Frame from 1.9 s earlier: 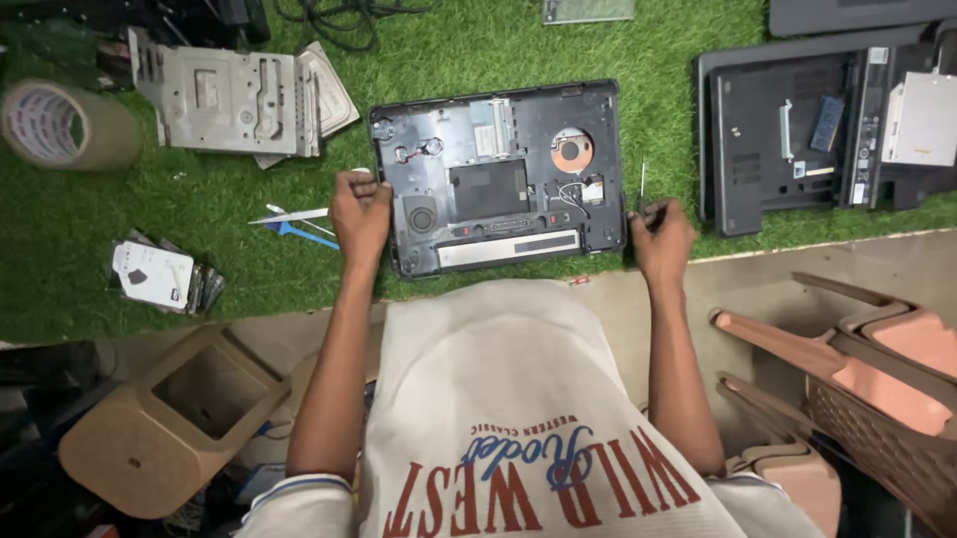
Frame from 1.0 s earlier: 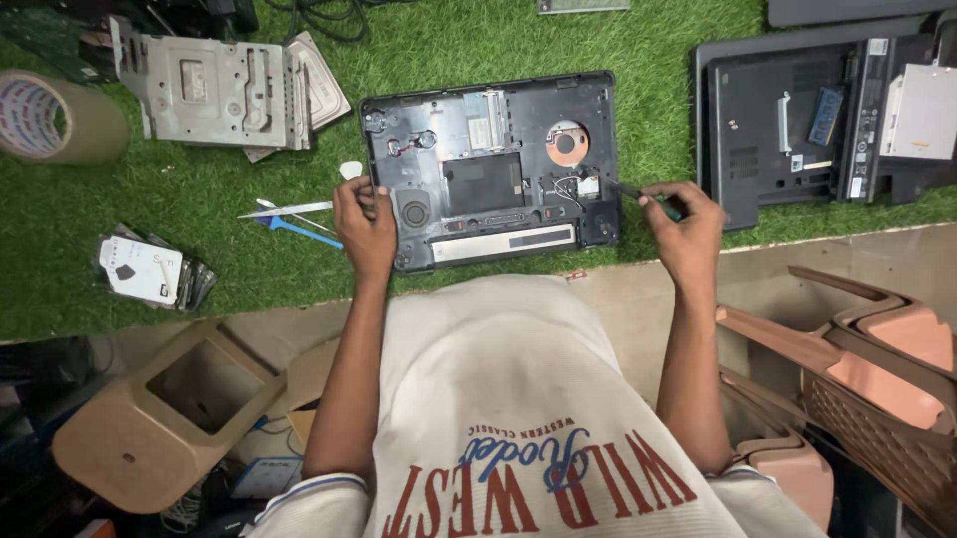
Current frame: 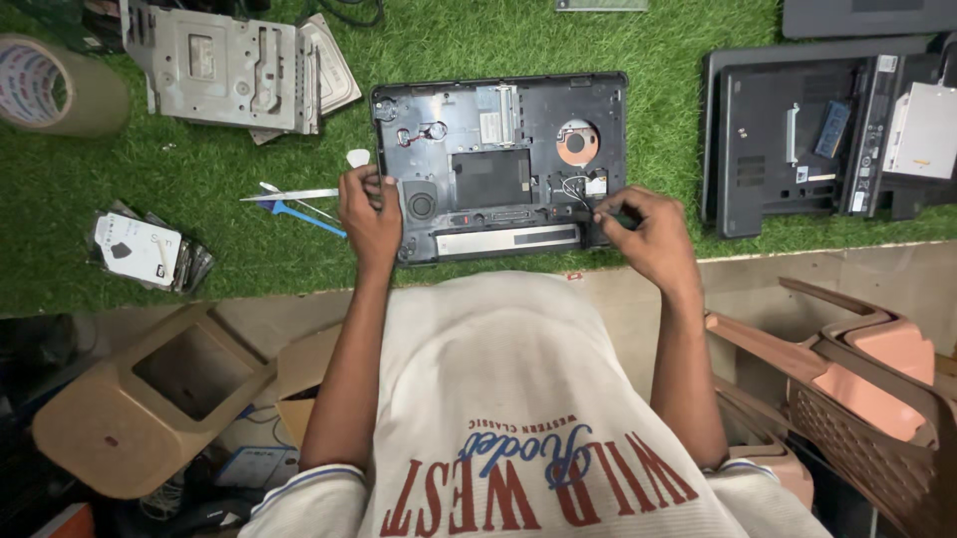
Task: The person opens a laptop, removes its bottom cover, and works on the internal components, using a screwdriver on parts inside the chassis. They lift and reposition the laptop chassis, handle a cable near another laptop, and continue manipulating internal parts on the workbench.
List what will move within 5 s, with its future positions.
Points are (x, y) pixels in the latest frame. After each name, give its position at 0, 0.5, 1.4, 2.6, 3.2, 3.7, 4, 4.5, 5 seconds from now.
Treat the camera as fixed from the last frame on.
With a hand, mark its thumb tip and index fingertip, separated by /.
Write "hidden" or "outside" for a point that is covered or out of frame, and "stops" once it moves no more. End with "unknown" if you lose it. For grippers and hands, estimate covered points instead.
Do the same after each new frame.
screwdriver with dark green handle: (613, 214) (603, 191) (541, 123) (519, 118) (519, 126) (519, 122) (515, 122) (516, 112) (513, 105)
left hand: (389, 178)/(377, 170) (387, 180)/(374, 173) (384, 183)/(371, 175) (526, 205)/(505, 146) (524, 210)/(506, 165) (522, 205)/(515, 177) (518, 206)/(513, 169) (523, 204)/(514, 159) (522, 202)/(518, 158)
right hand: (606, 221)/(603, 210) (594, 193)/(601, 182) (528, 110)/(543, 65) (519, 91)/(529, 47) (517, 91)/(527, 62) (517, 96)/(522, 66) (523, 109)/(524, 61) (510, 86)/(524, 83) (496, 73)/(514, 57)

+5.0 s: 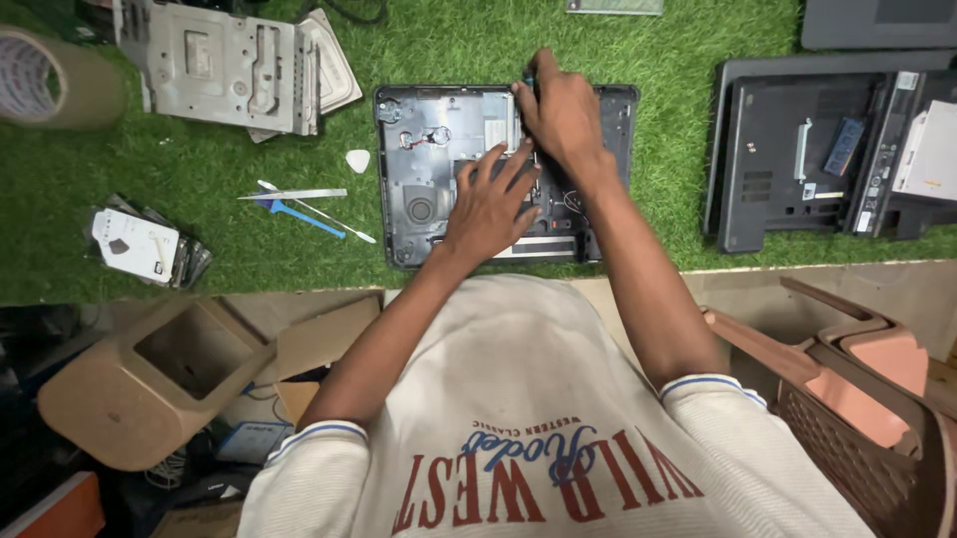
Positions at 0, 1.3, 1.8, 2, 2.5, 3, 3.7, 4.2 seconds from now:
screwdriver with dark green handle: (532, 117) (535, 122) (518, 144) (486, 157) (484, 181) (500, 181) (498, 180) (505, 176)
left hand: (535, 214)/(534, 170) (535, 209)/(534, 167) (511, 148)/(516, 142) (492, 164)/(501, 155) (500, 194)/(509, 186) (512, 209)/(527, 183) (510, 201)/(521, 187) (517, 191)/(527, 179)
right hand: (517, 84)/(536, 67) (519, 78)/(536, 75) (569, 66)/(570, 63) (564, 69)/(567, 65) (553, 76)/(559, 70) (554, 205)/(557, 195) (555, 198)/(558, 191) (559, 190)/(564, 181)

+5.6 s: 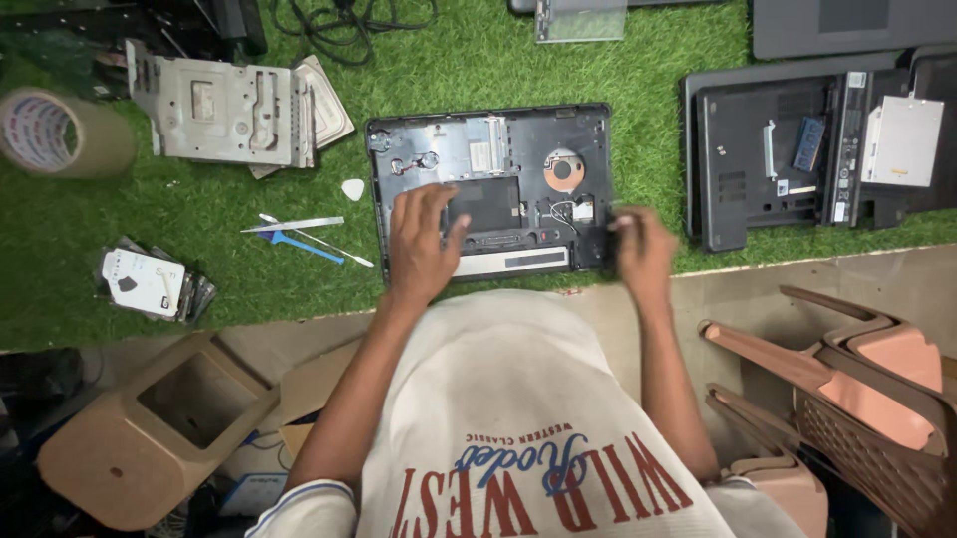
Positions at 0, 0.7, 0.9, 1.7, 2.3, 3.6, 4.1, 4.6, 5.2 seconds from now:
screwdriver with dark green handle: (612, 239) (642, 188) (648, 186) (648, 186) (648, 186) (703, 186) (572, 268) (554, 252) (693, 252)
left hand: (465, 220)/(453, 190) (521, 211)/(514, 206) (515, 205)/(509, 205) (524, 198)/(522, 194) (537, 192)/(527, 172) (392, 256)/(385, 244) (508, 284)/(511, 251) (519, 266)/(535, 248) (546, 260)/(560, 205)
right hand: (628, 219)/(622, 211) (640, 226)/(653, 230) (642, 225)/(656, 228) (646, 223)/(658, 228) (647, 222)/(660, 226) (703, 212)/(694, 224) (552, 278)/(552, 272) (553, 268)/(564, 229) (673, 249)/(693, 245)

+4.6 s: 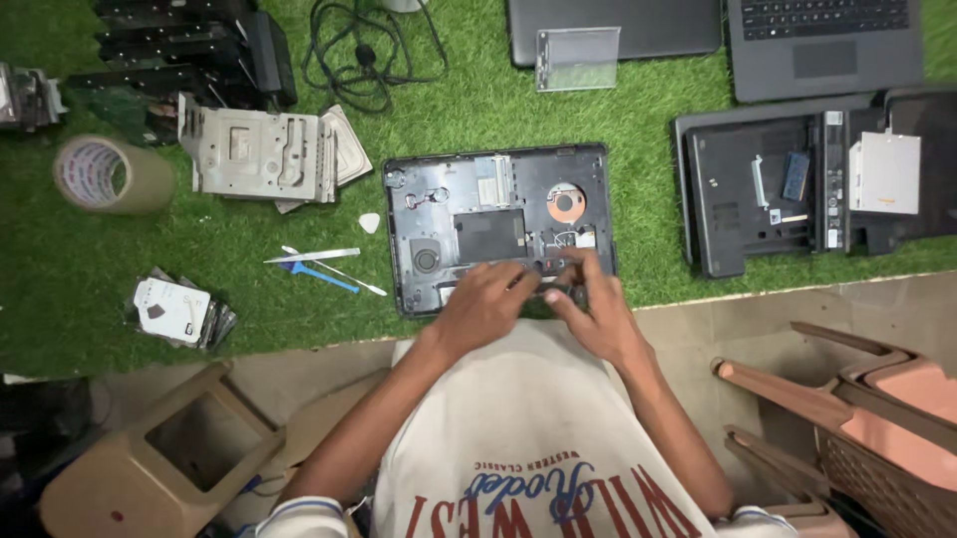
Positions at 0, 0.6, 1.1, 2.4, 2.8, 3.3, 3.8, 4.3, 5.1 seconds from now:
open black laptop chassis: (499, 229) (498, 228) (489, 186) stops
screwdriver with dark green handle: (550, 279) (683, 279) (671, 287) (632, 231) (632, 235) (633, 235) (640, 236) (643, 239) (651, 241)
left hand: (518, 295)/(533, 278) (544, 292)/(555, 239) (534, 238)/(540, 198) (534, 236)/(536, 195) (533, 234)/(535, 193) (534, 233)/(535, 192) (536, 234)/(535, 194) (535, 235)/(536, 194) (530, 234)/(529, 191)
right hand: (550, 296)/(559, 259) (665, 278)/(684, 274) (662, 285)/(679, 283) (628, 236)/(636, 220) (626, 236)/(639, 226) (627, 229)/(641, 222) (637, 217)/(655, 224) (639, 231)/(658, 229) (652, 253)/(655, 230)

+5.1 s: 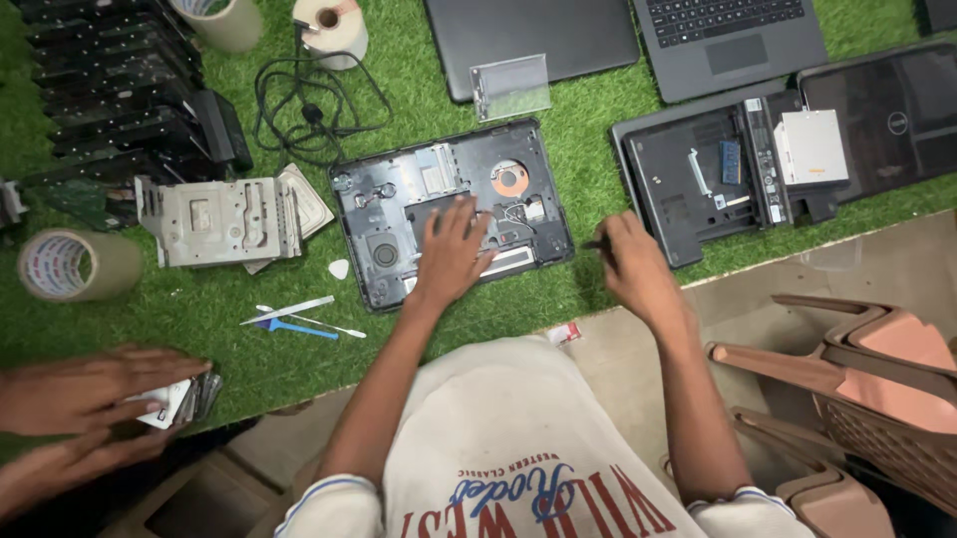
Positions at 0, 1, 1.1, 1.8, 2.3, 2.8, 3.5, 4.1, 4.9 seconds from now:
screwdriver with dark green handle: (601, 244) (394, 290) (389, 292) hidden hidden hidden hidden hidden (365, 287)
left hand: (494, 254)/(485, 214) (371, 318)/(357, 293) (370, 319)/(356, 293) (372, 321)/(343, 294) (371, 322)/(348, 297) (364, 319)/(345, 292) (363, 319)/(342, 289) (369, 315)/(343, 287) (362, 319)/(345, 291)
right hand: (606, 254)/(604, 233) (408, 291)/(400, 276) (404, 293)/(394, 279) (356, 332)/(338, 318) (350, 323)/(334, 306) (362, 322)/(327, 309) (358, 317)/(347, 296) (350, 314)/(335, 295) (387, 285)/(361, 273)

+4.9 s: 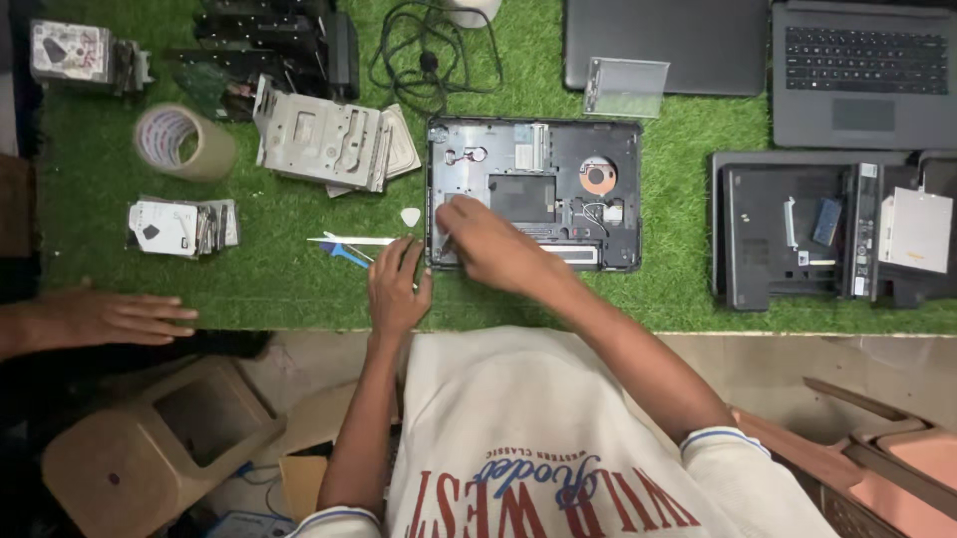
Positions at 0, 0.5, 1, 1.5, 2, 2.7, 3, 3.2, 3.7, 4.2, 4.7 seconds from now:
open black laptop chassis: (534, 193) (534, 193) (534, 193) (534, 193) (534, 193) (534, 193) (534, 193) (534, 193) (534, 193) (532, 199) (558, 220)
screwdriver with dark green handle: (447, 241) (526, 222) (684, 256) (668, 248) stops
left hand: (425, 274)/(418, 243) (424, 273)/(417, 244) (421, 274)/(416, 245) (421, 276)/(416, 248) (418, 271)/(416, 253) (412, 268)/(409, 264) (455, 251)/(453, 245) (506, 249)/(511, 231) (534, 245)/(531, 226) (535, 248)/(532, 225) (549, 244)/(534, 225)
right hand: (466, 245)/(447, 226) (531, 234)/(537, 215) (680, 255)/(695, 260) (660, 269)/(678, 264) (660, 266)/(678, 262) (661, 266)/(678, 263) (670, 264)/(682, 261) (673, 264)/(684, 260) (620, 280)/(639, 268) (590, 269)/(640, 251) (622, 291)/(692, 273)

